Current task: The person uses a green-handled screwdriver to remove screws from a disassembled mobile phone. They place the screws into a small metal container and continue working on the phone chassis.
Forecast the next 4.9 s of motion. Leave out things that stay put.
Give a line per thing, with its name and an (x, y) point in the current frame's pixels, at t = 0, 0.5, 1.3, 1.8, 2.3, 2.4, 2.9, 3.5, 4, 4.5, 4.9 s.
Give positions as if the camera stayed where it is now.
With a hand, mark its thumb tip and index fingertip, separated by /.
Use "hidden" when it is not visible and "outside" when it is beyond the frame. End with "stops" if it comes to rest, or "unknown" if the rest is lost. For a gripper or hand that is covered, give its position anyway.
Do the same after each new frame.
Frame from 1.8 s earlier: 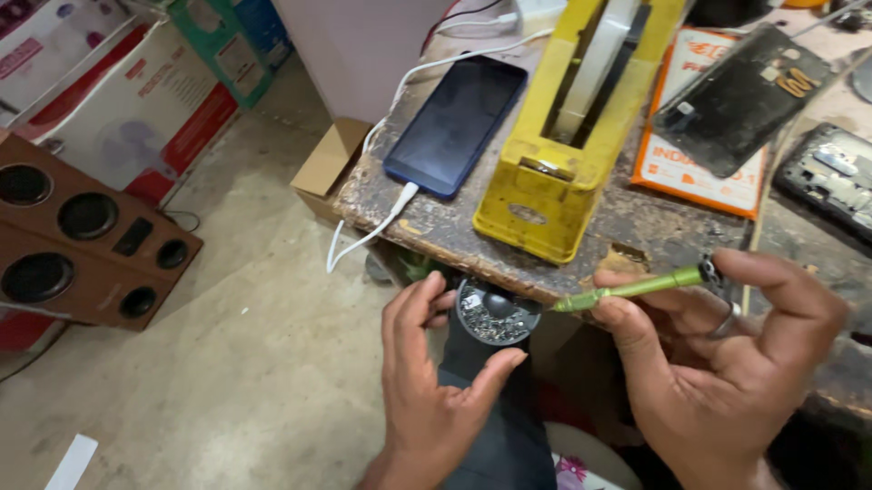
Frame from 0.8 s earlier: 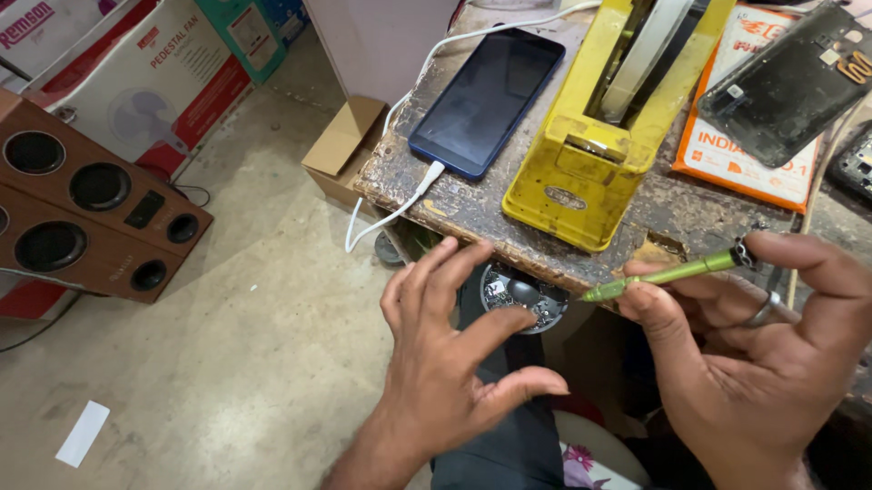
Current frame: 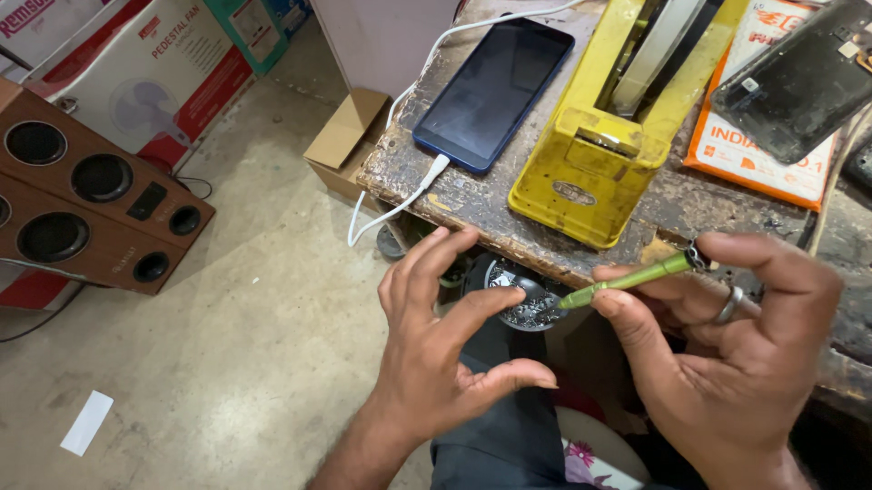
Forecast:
green precision screwdriver: (629, 280) (619, 279) (622, 266) (620, 269) (599, 271) (612, 266) (652, 237) (651, 243) (617, 264) (590, 266) (600, 259)
left hand: (554, 383)/(513, 295) (548, 372)/(510, 291) (526, 319)/(518, 301) (499, 299)/(494, 279) (484, 292)/(477, 276) (485, 292)/(481, 278) (505, 295)/(513, 283) (528, 296)/(521, 290) (482, 279)/(484, 267) (479, 280)/(471, 272) (462, 272)/(472, 258)
right hand: (621, 297)/(718, 251) (604, 295)/(658, 259) (613, 278)/(717, 227) (607, 282)/(709, 241) (590, 289)/(678, 239) (601, 281)/(698, 233) (648, 244)/(741, 189) (639, 250)/(743, 203) (606, 277)/(703, 229) (580, 276)/(665, 229) (590, 275)/(680, 226)

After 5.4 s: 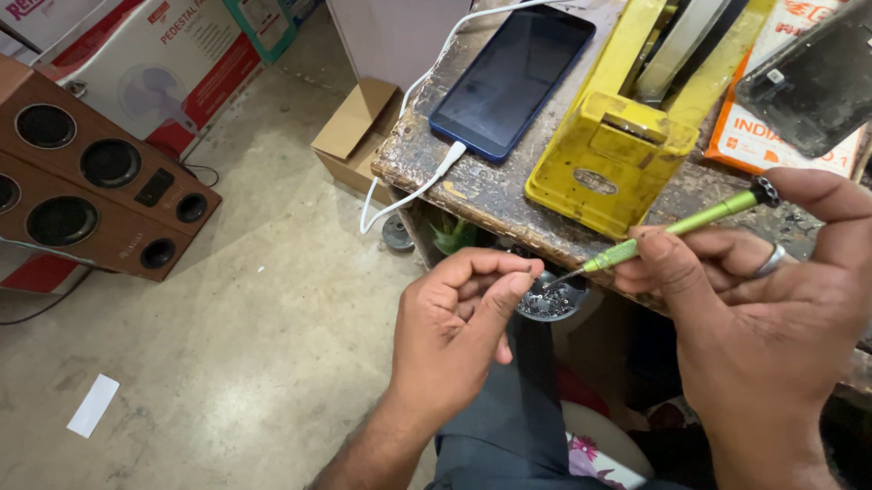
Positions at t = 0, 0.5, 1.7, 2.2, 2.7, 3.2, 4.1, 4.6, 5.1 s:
green precision screwdriver: (668, 233) (663, 229) outside outside outside outside outside outside outside
small round metal screw container: (548, 290) (548, 290) (548, 290) (548, 290) (510, 288) (524, 288) hidden hidden hidden
beige charging cable: (830, 249) (830, 249) (830, 249) (830, 249) (830, 249) outside outside outside outside
left hand: (518, 280)/(525, 269) (532, 277)/(531, 263) (816, 213)/(824, 205) (828, 190)/outside (502, 307)/(468, 264) (525, 318)/(490, 292) outside outside outside/(869, 308)
right hand: (662, 232)/(767, 178) (653, 229)/(761, 183) outside outside outside outside outside outside outside

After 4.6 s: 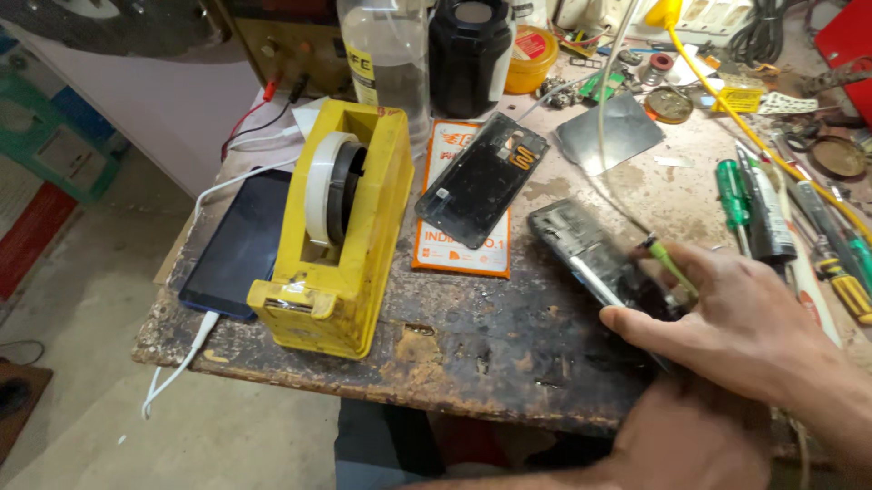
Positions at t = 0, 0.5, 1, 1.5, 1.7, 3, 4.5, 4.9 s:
green precision screwdriver: (668, 264) (659, 204) (543, 282) (549, 277) (594, 260) (719, 316) (774, 254) (768, 254)
opened black phone chassis: (602, 269) (586, 250) stops
beige charging cable: (634, 222) (667, 232) stops
left hand: (760, 446)/(754, 374) (531, 383)/(512, 368) (474, 351)/(470, 336) (482, 350)/(472, 330) (521, 352)/(489, 319) (596, 359)/(580, 341) (668, 389)/(633, 303) (669, 387)/(632, 303)
right hand: (616, 324)/(658, 273) (647, 236)/(628, 213) (536, 307)/(575, 245) (547, 295)/(586, 241) (593, 268)/(655, 217) (696, 315)/(714, 307) (762, 265)/(854, 239) (752, 263)/(839, 234)

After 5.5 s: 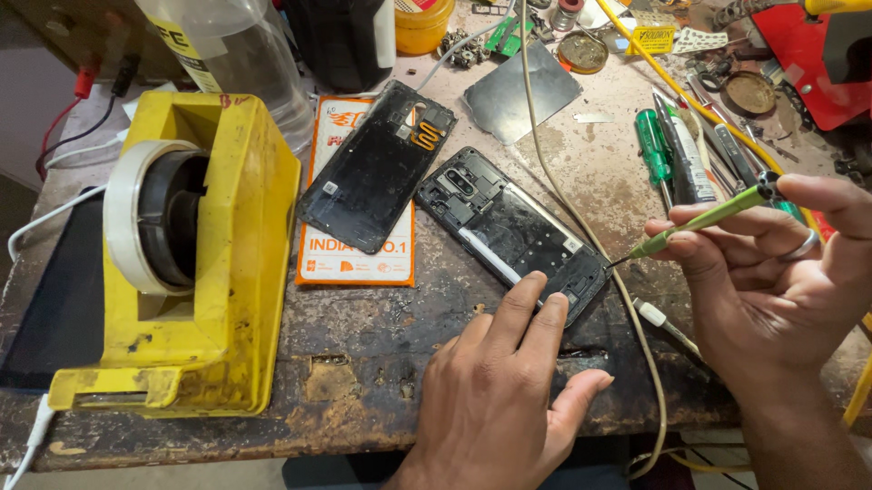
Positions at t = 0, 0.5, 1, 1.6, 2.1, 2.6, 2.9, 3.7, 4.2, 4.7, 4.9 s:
green precision screwdriver: (699, 222) (683, 227) (689, 231) (678, 243) (674, 240) (603, 221) (462, 247) (513, 247) (585, 283) (601, 308) (599, 310)
left hand: (600, 389)/(555, 296) (598, 389)/(553, 296) (585, 401)/(546, 308) (586, 406)/(550, 311) (586, 406)/(552, 308) (552, 420)/(525, 369) (540, 436)/(509, 429) (506, 382)/(462, 364) (497, 357)/(483, 344) stops
right hand: (681, 230)/(774, 194) (657, 234)/(753, 200) (647, 252)/(745, 198) (651, 254)/(747, 205) (645, 265)/(732, 219) (561, 248)/(609, 211) (452, 280)/(508, 215) (491, 265)/(569, 190) (561, 302)/(662, 226) (561, 331)/(569, 297) (556, 336)/(570, 300)

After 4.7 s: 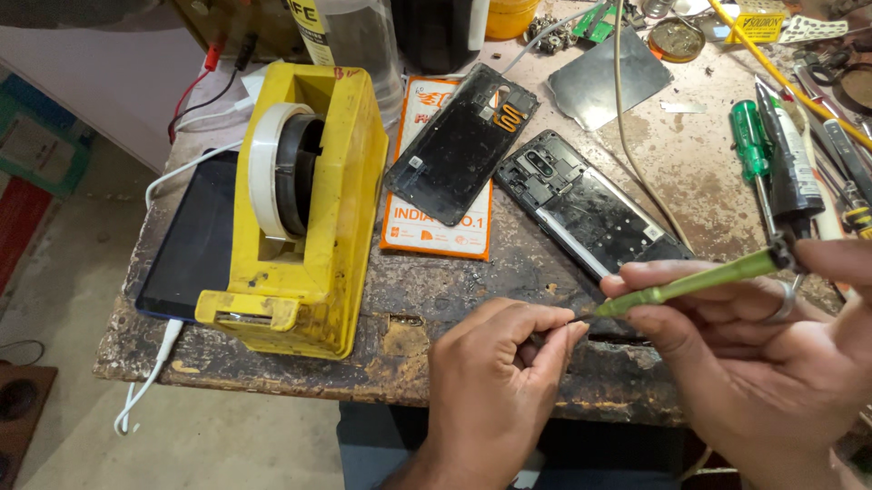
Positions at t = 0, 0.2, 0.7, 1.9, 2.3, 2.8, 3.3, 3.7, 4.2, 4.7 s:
green precision screwdriver: (688, 284) (687, 286) (679, 298) (693, 284) (715, 263) (721, 283) (729, 276) (721, 293) (583, 204) (534, 223)
left hand: (576, 329)/(564, 316) (576, 331)/(564, 318) (588, 335)/(572, 310) (603, 336)/(618, 276) (609, 345)/(617, 276) (603, 348)/(619, 276) (602, 348)/(619, 273) (599, 355)/(618, 276) (640, 410)/(586, 418) (631, 402)/(583, 407)
right hand: (643, 305)/(654, 273) (639, 308)/(656, 275) (651, 309)/(727, 241) (671, 309)/(758, 254) (699, 302)/(754, 248) (695, 304)/(711, 279) (685, 295)/(691, 278) (668, 307)/(674, 292) (552, 232)/(644, 168) (518, 254)/(574, 193)

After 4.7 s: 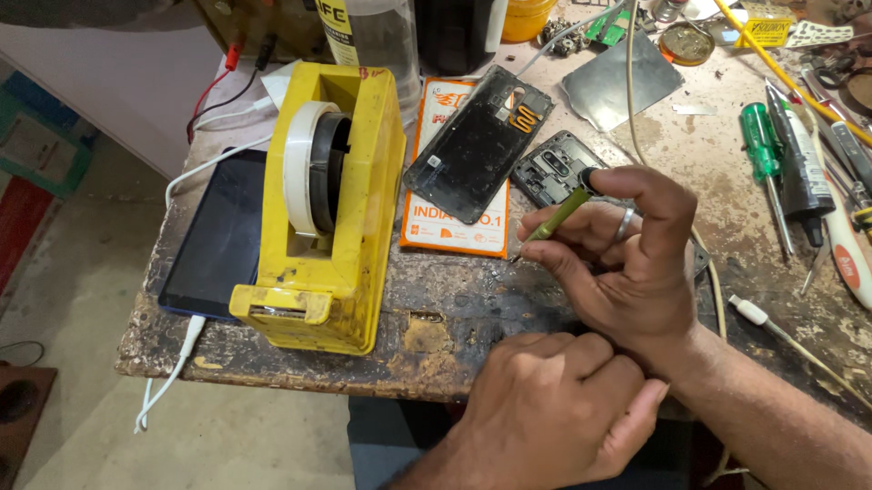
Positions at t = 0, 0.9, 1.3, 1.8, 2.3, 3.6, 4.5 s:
green precision screwdriver: (556, 218) (782, 206) (765, 207) (763, 215) (790, 216) (776, 227) (757, 244)
left hand: (654, 393)/(605, 399) (652, 378)/(612, 382) (654, 376)/(611, 376) (657, 362)/(641, 320) (672, 333)/(664, 271) (674, 339)/(659, 275) (641, 329)/(647, 269)
right hand: (538, 249)/(599, 187) (732, 229)/(857, 164) (721, 230)/(835, 173) (714, 238)/(834, 184) (730, 235)/outside (716, 250)/(844, 208) (723, 257)/(836, 204)

